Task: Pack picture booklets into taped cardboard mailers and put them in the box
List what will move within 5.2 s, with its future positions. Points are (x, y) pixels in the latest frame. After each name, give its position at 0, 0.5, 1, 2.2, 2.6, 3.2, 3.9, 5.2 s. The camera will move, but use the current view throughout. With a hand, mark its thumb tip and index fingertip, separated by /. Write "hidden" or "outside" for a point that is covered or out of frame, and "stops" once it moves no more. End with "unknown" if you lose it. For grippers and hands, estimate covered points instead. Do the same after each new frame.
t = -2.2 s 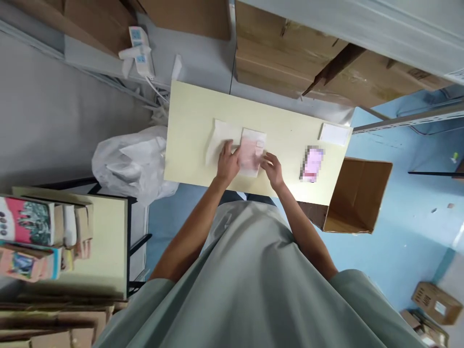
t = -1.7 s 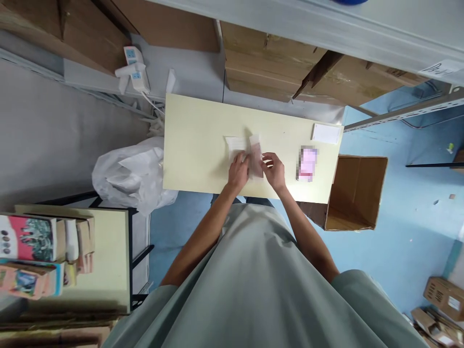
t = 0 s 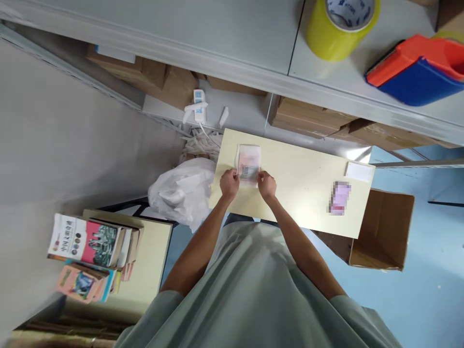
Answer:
small brown cardboard mailer box: hidden outside outside outside outside outside outside (338, 232)
left hand: (237, 175)/(238, 174) (234, 183)/(235, 179) (236, 232)/(240, 225) outside outside outside outside (276, 203)/(274, 192)
right hand: (260, 177)/(257, 176) (259, 182)/(256, 179) (256, 207)/(253, 206) outside/(151, 332) outside outside outside/(192, 316) (352, 217)/(339, 195)

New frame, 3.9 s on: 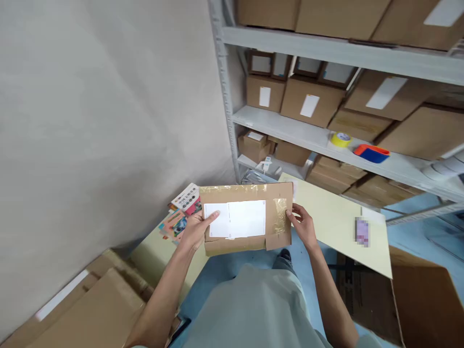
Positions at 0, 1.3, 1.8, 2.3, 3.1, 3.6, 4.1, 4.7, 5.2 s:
small brown cardboard mailer box: (246, 218) (346, 195) (344, 199) (339, 202) (337, 205) (340, 205) (331, 207) (327, 209) (325, 209)
left hand: (219, 212)/(220, 210) (321, 189)/(317, 193) (326, 195)/(317, 198) (323, 197)/(313, 197) (320, 202)/(317, 194) (323, 197)/(320, 196) (327, 205)/(320, 197) (320, 205)/(316, 201) (320, 206)/(314, 202)
right hand: (288, 211)/(289, 205) (366, 204)/(357, 202) (360, 204)/(353, 200) (356, 210)/(352, 205) (356, 213)/(352, 211) (359, 208)/(352, 208) (337, 209)/(344, 213) stops

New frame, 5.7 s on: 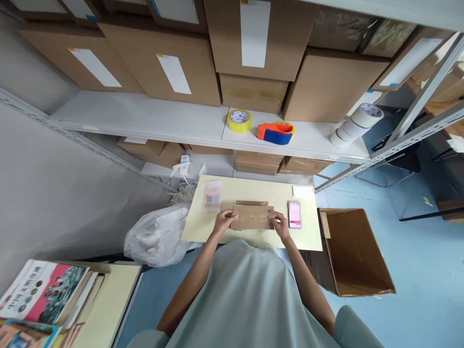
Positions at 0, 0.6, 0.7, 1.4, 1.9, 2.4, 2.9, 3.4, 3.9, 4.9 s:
small brown cardboard mailer box: (252, 216) (250, 216) (250, 216) (250, 216) (250, 216) (250, 216) (250, 216) (243, 214) (247, 212) (249, 213)
orange and blue tape dispenser: (276, 133) (274, 133) (274, 134) (266, 198) (265, 218) (255, 240) (257, 221) (240, 221) (239, 221) (253, 220)
left hand: (237, 216)/(236, 214) (251, 161)/(252, 154) (253, 162)/(253, 156) (236, 212)/(236, 203) (238, 224)/(241, 220) (235, 234)/(239, 237) (225, 219)/(227, 221) (234, 214)/(234, 218) (235, 214)/(237, 214) (244, 220)/(244, 211)
right hand: (270, 216)/(268, 213) (272, 138)/(278, 127) (272, 140)/(277, 130) (264, 210)/(270, 201) (263, 232)/(264, 217) (250, 245)/(265, 239) (249, 225)/(267, 225) (230, 222)/(249, 223) (228, 222)/(249, 223) (245, 221)/(263, 222)

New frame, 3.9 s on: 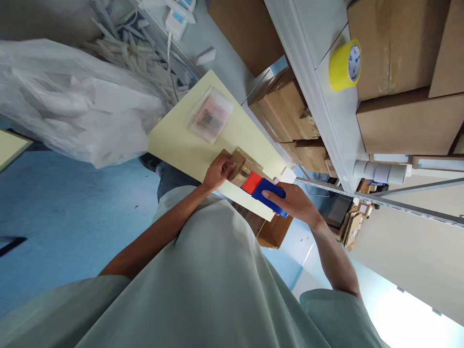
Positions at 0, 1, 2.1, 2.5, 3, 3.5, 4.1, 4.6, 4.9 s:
small brown cardboard mailer box: (242, 168) (246, 172) (254, 180) (258, 184) (261, 185) (262, 185) (262, 186) (260, 187) (259, 188)
orange and blue tape dispenser: (265, 192) (269, 194) (263, 190) (282, 198) (297, 207) (280, 200) (273, 198) (270, 194) (268, 197)
left hand: (234, 165)/(233, 164) (239, 177)/(246, 168) (244, 173)/(239, 167) (243, 171)/(239, 166) (244, 173)/(241, 168) (244, 172)/(241, 168) (245, 172)/(240, 167) (241, 170)/(240, 166) (237, 168)/(238, 166)
right hand: (261, 190)/(275, 201) (269, 195)/(280, 204) (263, 194)/(267, 192) (283, 201)/(288, 204) (300, 210)/(300, 213) (280, 201)/(284, 203) (278, 201)/(280, 201) (274, 197)/(277, 194) (271, 199)/(272, 199)

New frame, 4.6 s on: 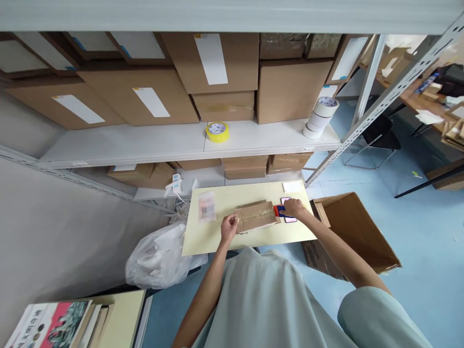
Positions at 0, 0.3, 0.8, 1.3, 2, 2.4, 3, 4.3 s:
small brown cardboard mailer box: (256, 217) (253, 219) (246, 228) (246, 228) (250, 218) (250, 217) (245, 212) (245, 207)
orange and blue tape dispenser: (286, 211) (287, 215) (263, 156) (246, 137) stops
left hand: (237, 218)/(237, 216) (233, 219)/(234, 217) (237, 176)/(241, 171) (234, 159)/(239, 154) (242, 222)/(236, 220) (239, 218)/(237, 224) (229, 218)/(231, 216) (230, 224)/(229, 216)
right hand: (281, 212)/(285, 207) (281, 216)/(285, 215) (264, 160)/(270, 158) (249, 140)/(248, 133) (267, 223)/(269, 221) (264, 215)/(268, 219) (270, 211)/(268, 215) (268, 210)/(267, 215)

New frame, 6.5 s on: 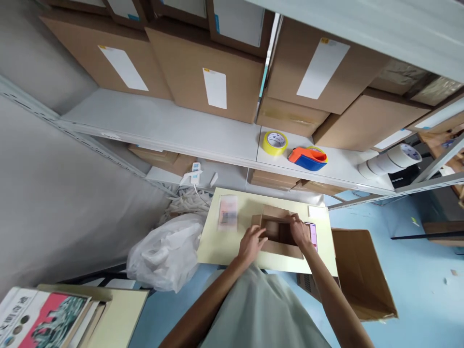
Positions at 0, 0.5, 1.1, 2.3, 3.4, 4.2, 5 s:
picture booklet in white foam wrap: (228, 213) (227, 211) (229, 205) (284, 233) (271, 228) hidden hidden
small brown cardboard mailer box: (278, 232) (278, 228) (282, 229) (282, 230) (272, 223) stops
left hand: (263, 236)/(265, 230) (227, 214)/(215, 212) (229, 210)/(224, 207) (276, 228)/(280, 226) (261, 242)/(260, 231) (256, 226)/(260, 215) (266, 223)/(258, 222)
right hand: (292, 222)/(286, 215) (291, 246)/(288, 242) (309, 245)/(306, 243) (310, 240)/(303, 238) (283, 247)/(282, 234) (290, 234)/(290, 218) (282, 226)/(286, 228)

